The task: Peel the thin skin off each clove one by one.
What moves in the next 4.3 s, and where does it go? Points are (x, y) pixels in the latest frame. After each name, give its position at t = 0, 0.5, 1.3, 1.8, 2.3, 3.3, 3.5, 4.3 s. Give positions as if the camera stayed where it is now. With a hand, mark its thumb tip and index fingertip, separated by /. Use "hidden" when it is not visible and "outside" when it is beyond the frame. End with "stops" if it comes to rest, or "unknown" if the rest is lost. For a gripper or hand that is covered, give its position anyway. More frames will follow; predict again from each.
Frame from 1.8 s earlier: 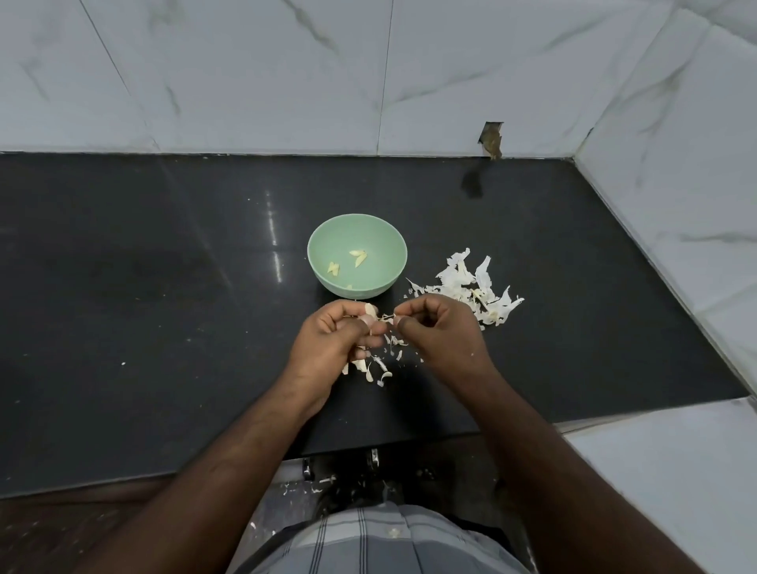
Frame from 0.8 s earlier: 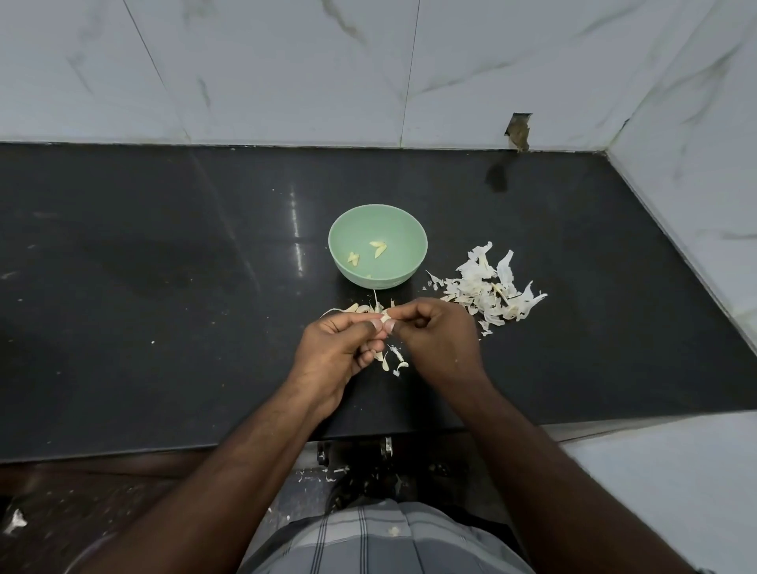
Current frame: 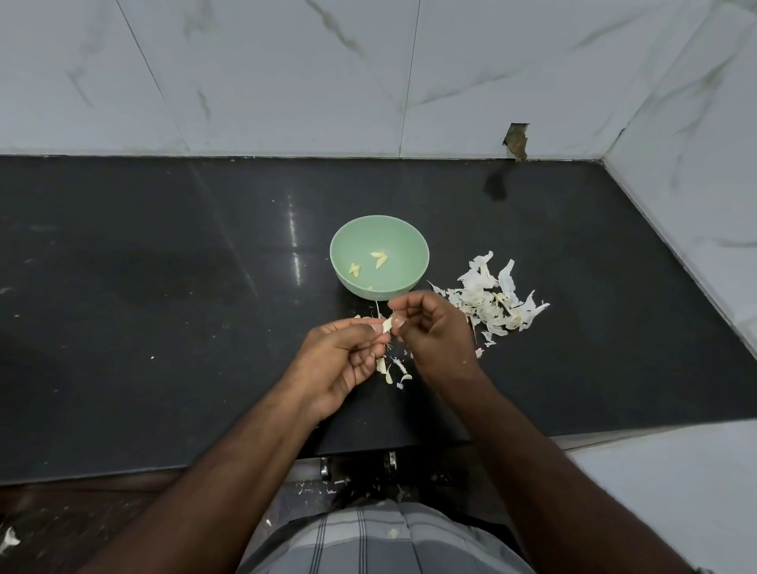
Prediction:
small garlic clove: (387, 324) (382, 313) (375, 311) (373, 317) (379, 323) (388, 315) (387, 309) (382, 318)
left hand: (381, 332)/(387, 327) (382, 324)/(388, 317) (375, 321)/(376, 314) (369, 315)/(366, 309) (376, 328)/(379, 321) (387, 324)/(387, 323) (384, 319)/(385, 317) (378, 320)/(382, 308)
right hand: (398, 321)/(392, 307) (399, 306)/(384, 297) (380, 310)/(377, 300) (375, 320)/(366, 305) (391, 326)/(386, 328) (407, 309)/(396, 308) (412, 306)/(407, 302) (378, 331)/(380, 315)

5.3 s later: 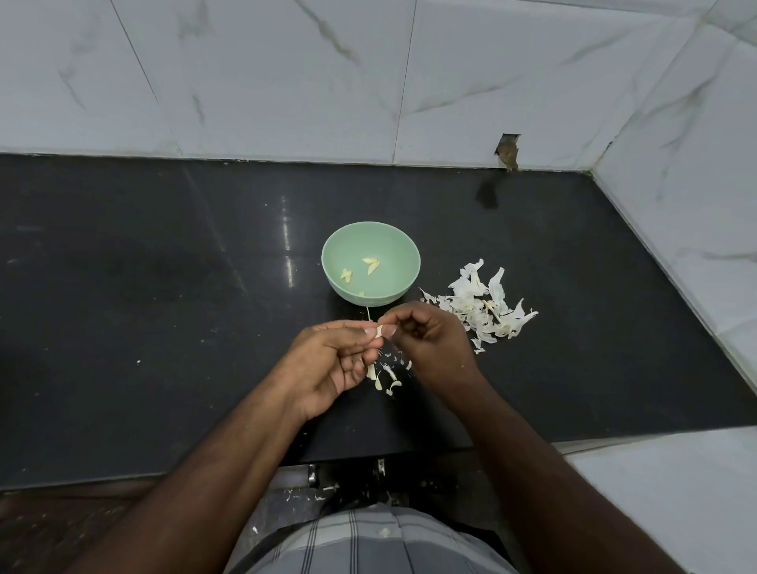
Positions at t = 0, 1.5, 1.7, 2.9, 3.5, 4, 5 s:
small garlic clove: (380, 330) (379, 333) (378, 330) (368, 323) (373, 316) (369, 316) (388, 263)
left hand: (378, 338)/(381, 331) (374, 331)/(374, 318) (376, 333)/(374, 327) (362, 322)/(366, 321) (369, 321)/(373, 311) (364, 320)/(369, 317) (355, 329)/(359, 321)
right hand: (385, 331)/(380, 325) (387, 335)/(386, 331) (383, 333)/(382, 332) (363, 331)/(359, 310) (376, 323)/(370, 317) (388, 319)/(383, 319) (389, 264)/(387, 252)

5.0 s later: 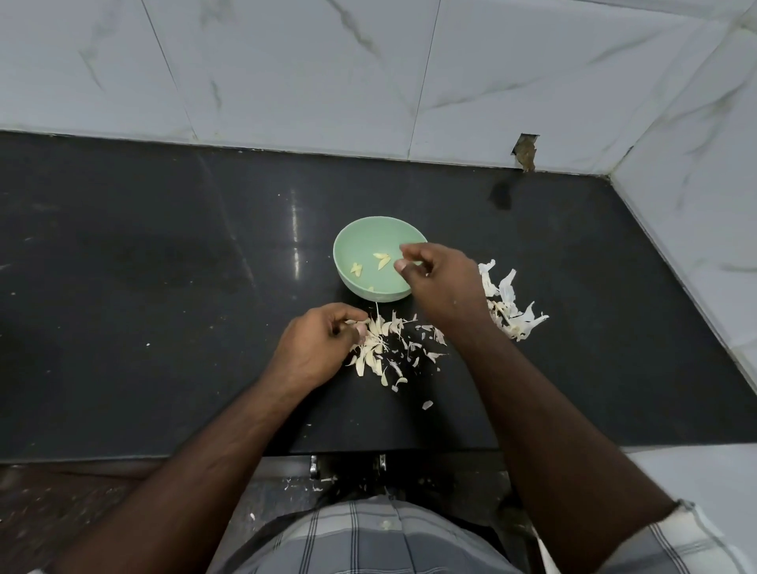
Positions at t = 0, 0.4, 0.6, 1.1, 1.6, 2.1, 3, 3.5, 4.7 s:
small garlic clove: (400, 259) (388, 269) stops
left hand: (363, 324)/(368, 316) (363, 334)/(372, 329) (363, 334)/(373, 329) (366, 333)/(376, 329) (368, 333)/(378, 333) (374, 326)/(378, 324) (381, 331)/(384, 318) (385, 331)/(392, 317) (387, 340)/(387, 326)
right hand: (401, 260)/(400, 248) (401, 330)/(395, 315) (396, 324)/(391, 312) (416, 325)/(415, 326) (385, 334)/(388, 327) (373, 338)/(383, 329) (383, 325)/(383, 323) (385, 332)/(389, 331) (394, 334)/(396, 319)

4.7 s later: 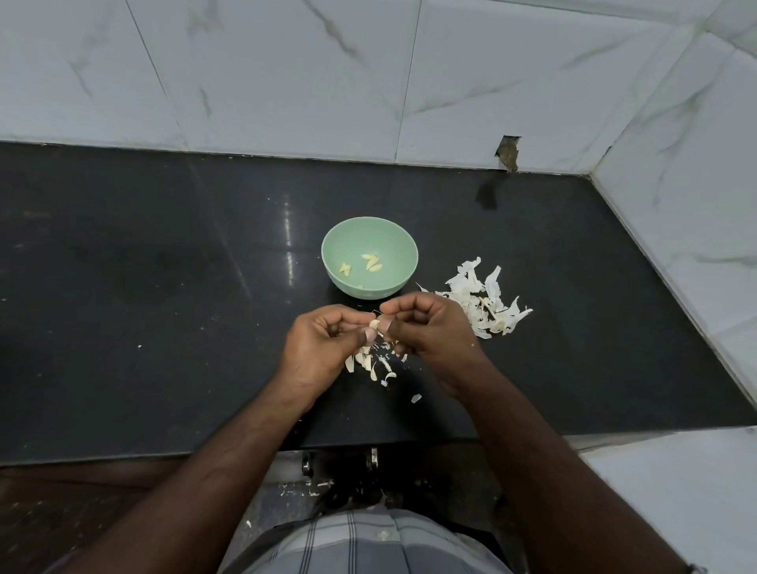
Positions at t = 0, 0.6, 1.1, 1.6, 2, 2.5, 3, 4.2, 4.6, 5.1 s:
small garlic clove: (375, 324) (372, 320) (374, 322) (378, 325) (373, 320) (371, 315) (374, 315) (371, 318) (372, 304) (369, 308)
left hand: (374, 334)/(373, 321) (372, 325)/(374, 311) (372, 332)/(371, 319) (376, 333)/(377, 320) (372, 328)/(372, 317) (366, 319)/(372, 310) (368, 322)/(371, 309) (368, 312)/(369, 310) (371, 309)/(372, 314) (366, 305)/(374, 313)
right hand: (380, 328)/(383, 313) (426, 317)/(416, 304) (379, 329)/(371, 326) (388, 329)/(382, 331) (383, 319)/(383, 310) (407, 317)/(392, 299) (385, 319)/(373, 316) (377, 315)/(376, 309) (367, 322)/(366, 295) (371, 310)/(369, 296)

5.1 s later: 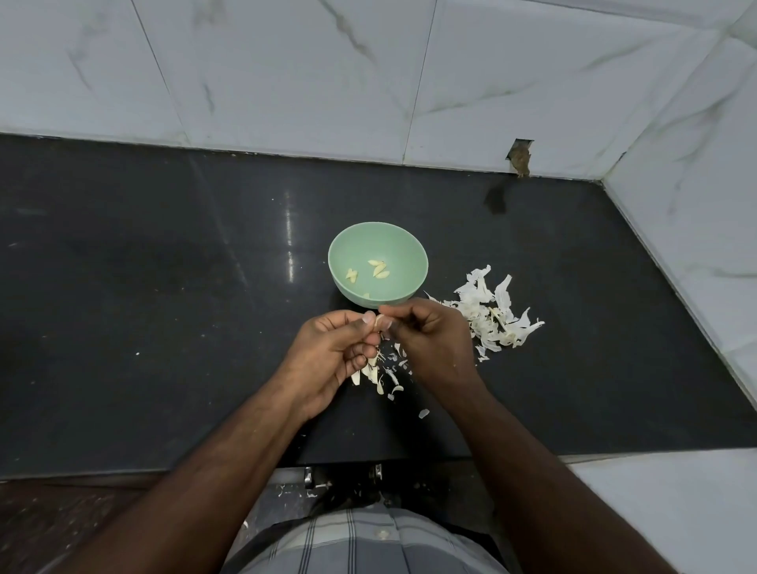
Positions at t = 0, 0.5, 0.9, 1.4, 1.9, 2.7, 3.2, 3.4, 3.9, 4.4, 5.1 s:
small garlic clove: (378, 322) (382, 327) (392, 328) (435, 326) (423, 324) (414, 326) (412, 329) (407, 324) (410, 328) (412, 333) (412, 336)
left hand: (375, 318)/(384, 327) (373, 326)/(380, 334) (377, 324)/(386, 335) (434, 339)/(437, 314) (420, 329)/(419, 325) (410, 332)/(411, 328) (406, 332)/(408, 327) (405, 327)/(403, 314) (412, 342)/(412, 318) (415, 341)/(418, 325) (410, 339)/(414, 324)
right hand: (380, 323)/(379, 310) (382, 330)/(381, 315) (398, 329)/(396, 319) (441, 331)/(443, 322) (429, 333)/(428, 316) (424, 330)/(418, 313) (424, 324)/(415, 312) (417, 326)/(411, 313) (440, 322)/(427, 309) (419, 340)/(405, 318) (412, 340)/(407, 329)

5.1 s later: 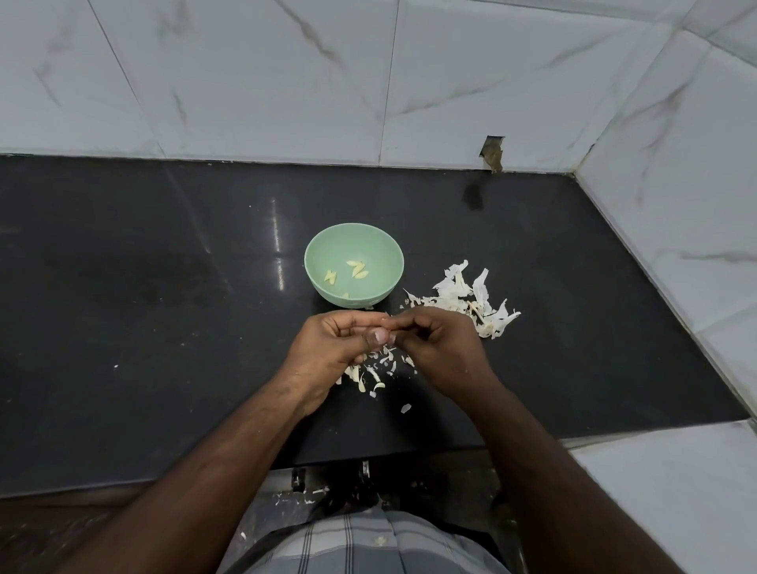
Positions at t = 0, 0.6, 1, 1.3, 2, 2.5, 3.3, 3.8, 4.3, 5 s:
left hand: (386, 335)/(390, 320) (382, 334)/(387, 320) (381, 332)/(381, 314) (382, 337)/(381, 321) (381, 324)/(388, 319) (380, 321)/(383, 320) (387, 336)/(389, 316) (380, 330)/(383, 317) (382, 330)/(384, 316) (385, 334)/(383, 312)
right hand: (388, 335)/(382, 325) (396, 325)/(394, 324) (389, 333)/(380, 310) (398, 325)/(385, 313) (383, 333)/(386, 331) (377, 336)/(379, 325) (390, 318)/(390, 320) (390, 327)/(381, 310) (382, 331)/(380, 318) (384, 318)/(388, 311)

